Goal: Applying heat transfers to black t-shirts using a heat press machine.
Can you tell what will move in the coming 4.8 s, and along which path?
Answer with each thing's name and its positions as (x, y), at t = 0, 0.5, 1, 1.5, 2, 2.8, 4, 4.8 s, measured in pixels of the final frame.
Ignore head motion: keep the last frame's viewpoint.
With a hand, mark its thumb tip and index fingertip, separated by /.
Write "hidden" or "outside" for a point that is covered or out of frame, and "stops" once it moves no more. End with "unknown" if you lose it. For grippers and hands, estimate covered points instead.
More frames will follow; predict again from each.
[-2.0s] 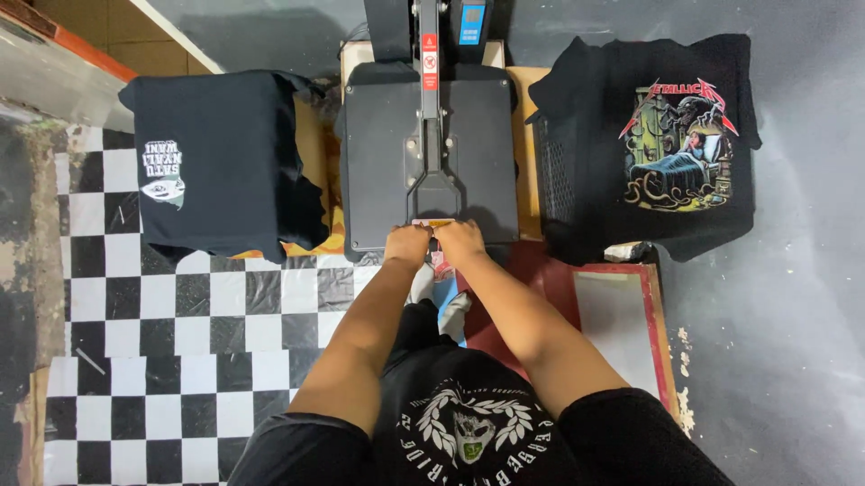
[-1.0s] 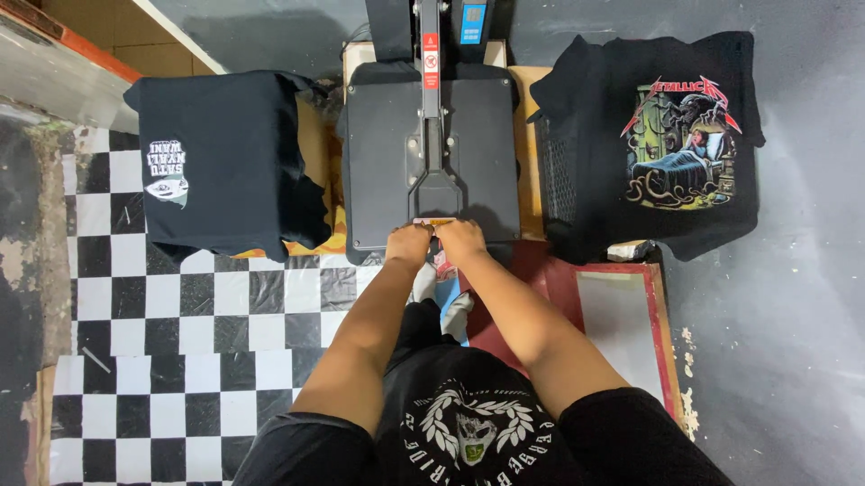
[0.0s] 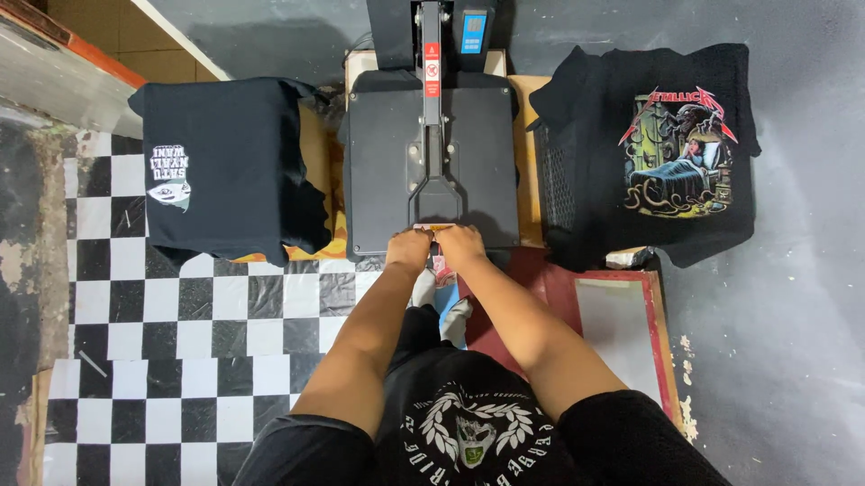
heat press upper platen with lever handle: (432, 169) (433, 168) (433, 170) (433, 167) (431, 165) (433, 168) (400, 76) (403, 119)
left hand: (420, 245)/(425, 241) (422, 244)/(427, 241) (421, 245)/(426, 242) (422, 246)/(426, 241) (422, 247)/(427, 239) (431, 250)/(429, 231) outside (346, 169)/(319, 128)
right hand: (448, 244)/(441, 243) (449, 242)/(442, 243) (447, 242)/(442, 244) (448, 242)/(441, 244) (447, 240)/(442, 242) (446, 248)/(439, 236) outside (458, 140)/(489, 90)

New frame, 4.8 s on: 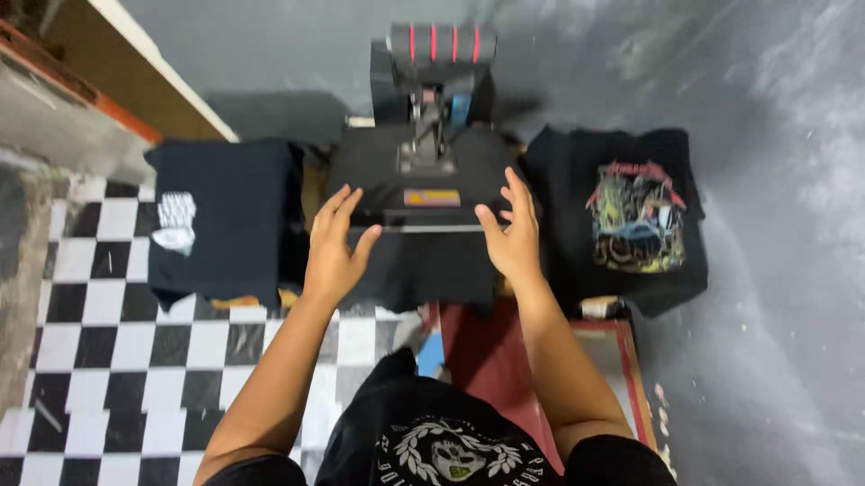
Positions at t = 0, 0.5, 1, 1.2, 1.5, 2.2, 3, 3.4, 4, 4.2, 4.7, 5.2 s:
black t-shirt fabric with red and white lettering: (422, 263) (422, 263) (424, 255) (424, 255) (421, 254) (425, 281) (424, 281) (424, 285) (417, 261) (414, 265) (437, 260) (437, 260)
left hand: (377, 230)/(356, 193) (409, 321)/(402, 297) (379, 301)/(366, 279) (359, 292)/(345, 287) (353, 283)/(346, 288) (360, 331)/(332, 329) (369, 350)/(343, 315) (364, 340)/(346, 303) (376, 321)/(389, 289) (350, 319)/(352, 291) (436, 342)/(432, 314) (483, 347)/(481, 314)
right hand: (479, 207)/(510, 166) (459, 307)/(471, 282) (467, 299)/(478, 280) (483, 294)/(498, 286) (484, 278)/(498, 281) (482, 335)/(503, 320) (478, 348)/(494, 330) (482, 327)/(496, 312) (449, 315)/(447, 282) (476, 323)/(475, 293) (458, 339)/(462, 307) (497, 343)/(503, 309)

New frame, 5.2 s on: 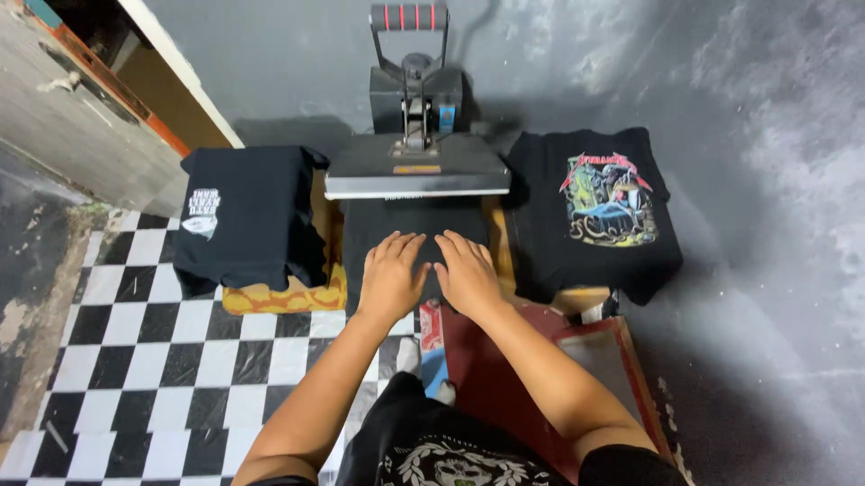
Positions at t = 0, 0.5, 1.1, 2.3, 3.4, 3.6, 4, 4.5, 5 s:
heat press upper platen with lever handle: (416, 159) (416, 159) (416, 159) (382, 142) (390, 234) stops
left hand: (425, 267)/(421, 235) (396, 115)/(392, 81) (374, 20)/outside (373, 66)/(373, 39) (373, 290)/(373, 294) stops
right hand: (439, 268)/(440, 237) (418, 114)/(422, 89) (385, 19)/outside (387, 58)/(380, 32) (390, 286)/(390, 287) stops

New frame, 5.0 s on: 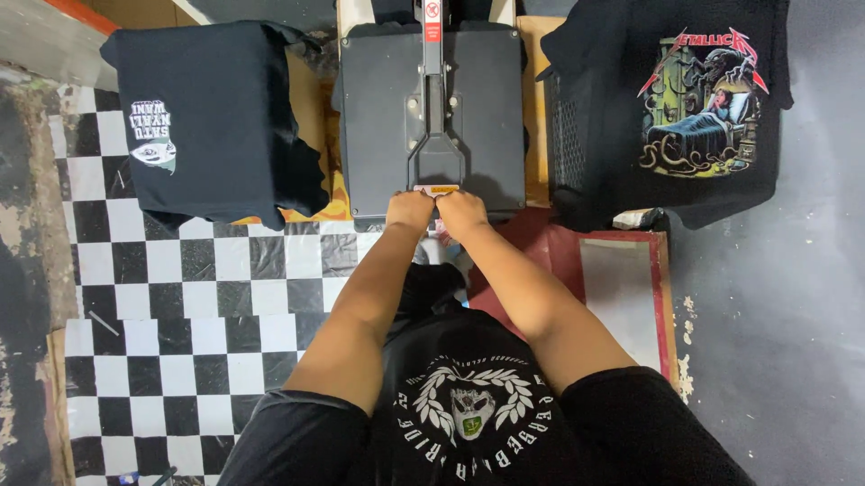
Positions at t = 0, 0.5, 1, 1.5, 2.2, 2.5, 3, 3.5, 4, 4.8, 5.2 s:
heat press upper platen with lever handle: (432, 123) (431, 119) (431, 121) (431, 123) (431, 123) (430, 123) (425, 114) (427, 118) (424, 136) (413, 116) (395, 64)
left hand: (419, 209)/(422, 207) (416, 207)/(420, 207) (416, 208)/(420, 208) (417, 209)/(421, 207) (417, 211)/(419, 208) (417, 208)/(418, 208) (413, 208)/(416, 202) (413, 211)/(417, 206) (418, 219)/(415, 217) (368, 167)/(372, 136) outside
right hand: (449, 209)/(445, 208) (446, 208)/(443, 210) (445, 211)/(441, 209) (446, 211)/(440, 211) (446, 214)/(440, 211) (444, 210)/(440, 209) (439, 202)/(437, 202) (442, 213)/(432, 206) (434, 225)/(431, 221) (416, 143)/(408, 124) outside

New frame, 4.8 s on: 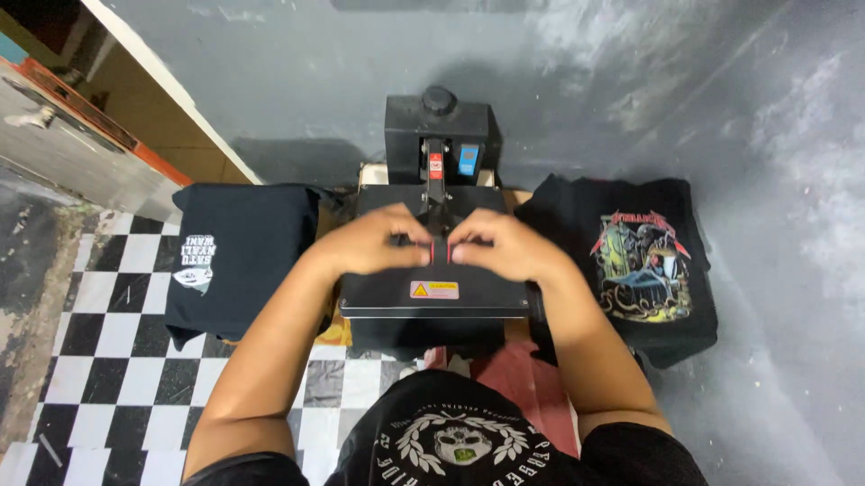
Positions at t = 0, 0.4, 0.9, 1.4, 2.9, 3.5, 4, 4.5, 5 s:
heat press upper platen with lever handle: (435, 250) (427, 212) (425, 218) (431, 191) stops
black t-shirt fabric with red and white lettering: (432, 335) (432, 335) (432, 335) (432, 335) (404, 272) (405, 265) (433, 331) (445, 415) (388, 440)
left hand: (423, 269)/(427, 250) (404, 105)/(396, 101) (406, 106)/(401, 105) (403, 118)/(370, 69) (341, 320)/(331, 315) (321, 292)/(326, 292) (416, 389)/(413, 383) (381, 333)/(375, 317) (382, 338)/(400, 344)
right hand: (459, 257)/(453, 245) (454, 99)/(452, 95) (455, 104)/(453, 100) (475, 142)/(503, 97) (472, 316)/(478, 308) (485, 297)/(485, 297) (459, 320)/(455, 322) (446, 362)/(437, 350) (415, 387)/(407, 382)

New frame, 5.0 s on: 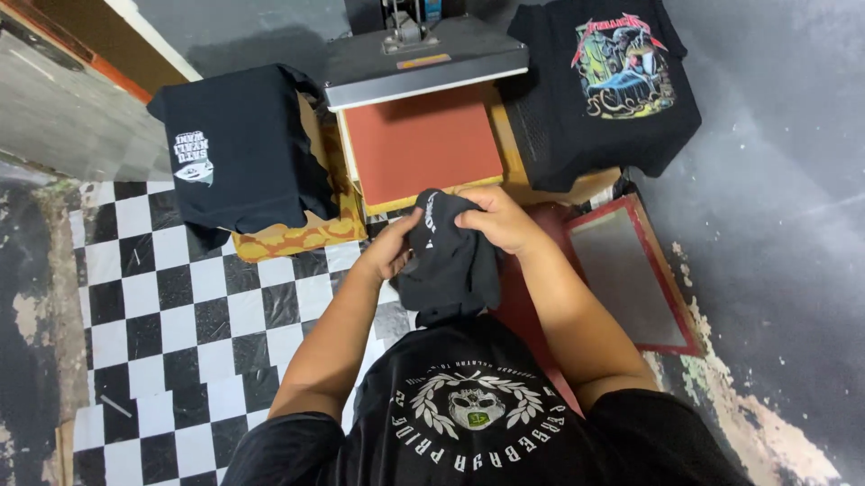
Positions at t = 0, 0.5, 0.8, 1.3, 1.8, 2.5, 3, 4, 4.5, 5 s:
black t-shirt fabric with red and white lettering: (447, 257) (367, 207) (430, 225) (507, 238) (518, 240) (445, 247) (426, 257) (430, 243) (428, 229) (429, 233)
left hand: (414, 206)/(431, 214) (406, 203)/(408, 197) (421, 215)/(407, 193) (418, 206)/(422, 192) (413, 207)/(418, 208) (341, 208)/(348, 213) (378, 224)/(378, 204) (373, 198)/(390, 183) (351, 196)/(336, 190) (406, 210)/(406, 201)
right hand: (458, 223)/(450, 221) (413, 248)/(423, 183) (452, 193)/(441, 174) (506, 162)/(499, 165) (531, 164)/(511, 181) (472, 180)/(472, 185) (463, 177)/(463, 184) (455, 220)/(449, 198) (467, 197)/(460, 195) (425, 212)/(424, 208)

